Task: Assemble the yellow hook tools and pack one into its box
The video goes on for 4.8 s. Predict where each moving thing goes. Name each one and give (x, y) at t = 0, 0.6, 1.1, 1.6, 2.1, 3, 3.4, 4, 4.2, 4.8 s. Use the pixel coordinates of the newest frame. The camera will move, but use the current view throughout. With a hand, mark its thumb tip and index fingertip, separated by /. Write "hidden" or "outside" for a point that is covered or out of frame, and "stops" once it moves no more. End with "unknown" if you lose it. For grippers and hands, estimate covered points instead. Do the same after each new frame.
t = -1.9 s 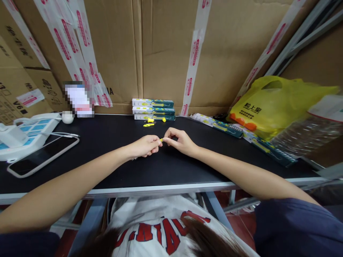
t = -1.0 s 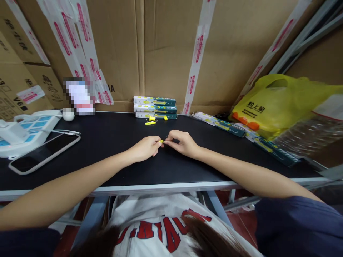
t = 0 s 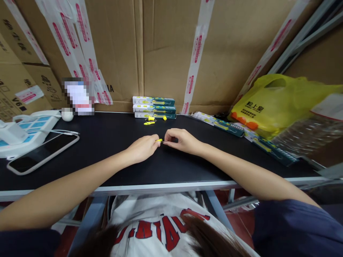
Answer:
yellow hook tool rod: (159, 141) (159, 142) (159, 143) (160, 144) (158, 143) (156, 143) (156, 145) (156, 122) stops
left hand: (158, 143)/(157, 148) (160, 143)/(160, 149) (160, 145)/(161, 151) (159, 146)/(161, 152) (162, 143)/(163, 141) (162, 133)/(160, 135) (162, 133)/(161, 134) (156, 118)/(157, 119) (156, 119)/(159, 121) (156, 123)/(159, 127)
right hand: (165, 143)/(168, 144) (163, 143)/(169, 144) (161, 146)/(169, 145) (160, 146)/(168, 143) (160, 143)/(168, 143) (163, 139)/(164, 139) (161, 140)/(167, 143) (165, 129)/(168, 135) (161, 137)/(164, 141) (161, 141)/(161, 143)

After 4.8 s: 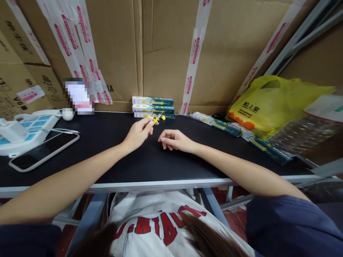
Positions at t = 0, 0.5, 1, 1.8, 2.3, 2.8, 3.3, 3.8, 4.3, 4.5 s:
yellow hook tool rod: (153, 122) (141, 118) (143, 119) (141, 120) (143, 123) (148, 133) (150, 134) stops
flat yellow tip piece: (148, 123) (148, 123) (148, 123) (148, 123) (151, 125) (163, 133) (162, 133) (161, 134) stops
left hand: (154, 122)/(157, 126) (146, 114)/(146, 115) (148, 118)/(149, 119) (147, 117)/(148, 118) (149, 119)/(150, 121) (157, 131)/(156, 134) (158, 134)/(156, 137) stops
right hand: (159, 139)/(160, 142) (159, 127)/(158, 127) (147, 118)/(147, 117) (155, 122)/(152, 118) (149, 126)/(149, 123) (161, 135)/(166, 132) (160, 137)/(166, 134) (162, 138)/(166, 136) stops

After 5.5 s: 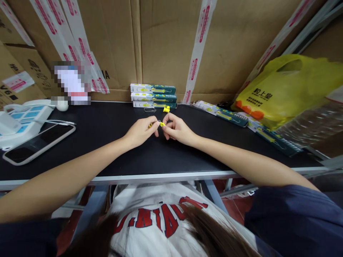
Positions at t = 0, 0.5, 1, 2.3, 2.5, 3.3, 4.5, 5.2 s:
yellow hook tool rod: (150, 126) (150, 126) (151, 125) (147, 137) (145, 138) (141, 136) (144, 136) (150, 135)
flat yellow tip piece: (162, 125) (163, 125) (162, 124) (168, 125) (171, 127) (157, 115) (164, 117) (171, 117)
clear plastic tube: hidden hidden hidden hidden hidden (194, 105) (183, 98) (179, 109)
left hand: (161, 123)/(157, 131) (160, 123)/(156, 132) (161, 122)/(157, 130) (164, 129)/(165, 137) (164, 129)/(162, 133) (156, 125)/(151, 128) (160, 123)/(157, 128) (160, 114)/(160, 123)
right hand: (160, 127)/(165, 125) (160, 128)/(166, 126) (158, 129)/(165, 127) (166, 121)/(170, 124) (171, 120)/(172, 120) (197, 110)/(199, 105) (172, 109)/(173, 107) (166, 123)/(166, 118)

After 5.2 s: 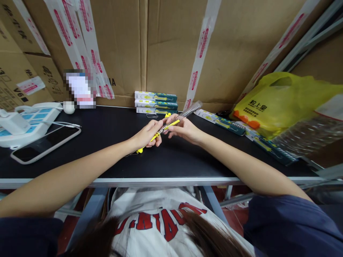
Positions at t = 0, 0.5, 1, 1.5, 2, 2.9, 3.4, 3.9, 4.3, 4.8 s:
yellow hook tool rod: (152, 139) (154, 140) (174, 120) (175, 118) (178, 118) (178, 119) (175, 123) (171, 127) (160, 114) (150, 109)
flat yellow tip piece: (174, 124) (178, 125) (201, 97) (202, 95) (207, 97) (204, 99) (197, 104) (196, 109) (186, 101) (176, 108)
clear plastic tube: (181, 116) (182, 120) (201, 95) (201, 95) (192, 107) (186, 112) (183, 116) (179, 121) (168, 109) (159, 108)
left hand: (163, 120)/(162, 129) (161, 114)/(161, 122) (169, 123)/(165, 132) (166, 132)/(165, 134) (164, 130)/(162, 135) (163, 132)/(160, 137) (162, 136)/(159, 140) (166, 138)/(163, 136) (155, 117)/(153, 123) (138, 102)/(137, 115)
right hand: (168, 129)/(169, 124) (161, 135)/(164, 131) (183, 106)/(185, 106) (184, 107)/(185, 106) (173, 122)/(172, 117) (167, 128)/(169, 125) (165, 132)/(167, 130) (163, 136)/(163, 131) (173, 124)/(170, 119) (158, 117)/(157, 116)

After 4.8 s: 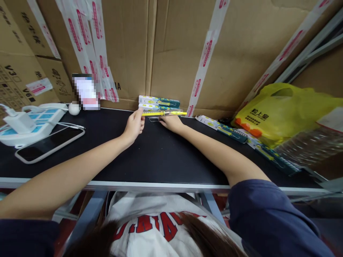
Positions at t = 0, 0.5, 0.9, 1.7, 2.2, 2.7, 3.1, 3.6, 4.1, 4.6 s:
flat yellow tip piece: (180, 114) (176, 116) (171, 119) (173, 120) (174, 122) (175, 120) (173, 116) (173, 117) stops
clear plastic tube: (163, 112) (161, 113) (158, 115) (159, 117) (160, 119) (160, 118) (158, 116) (159, 116) stops
long yellow end cap: (171, 121) (171, 121) (171, 121) (171, 121) (171, 121) (171, 121) (171, 121) (172, 127) (183, 119) (181, 120)
left hand: (142, 106)/(141, 118) (140, 107)/(140, 118) (139, 108)/(138, 117) (140, 110)/(139, 119) (141, 113)/(140, 121) stops
right hand: (160, 121)/(159, 120) (161, 122)/(161, 122) (175, 127)/(181, 126) (177, 123)/(180, 122) (178, 123)/(181, 121) (178, 123)/(180, 118) (169, 126)/(169, 123) (169, 125)/(174, 125) (184, 118)/(187, 114) (182, 119)/(185, 116)

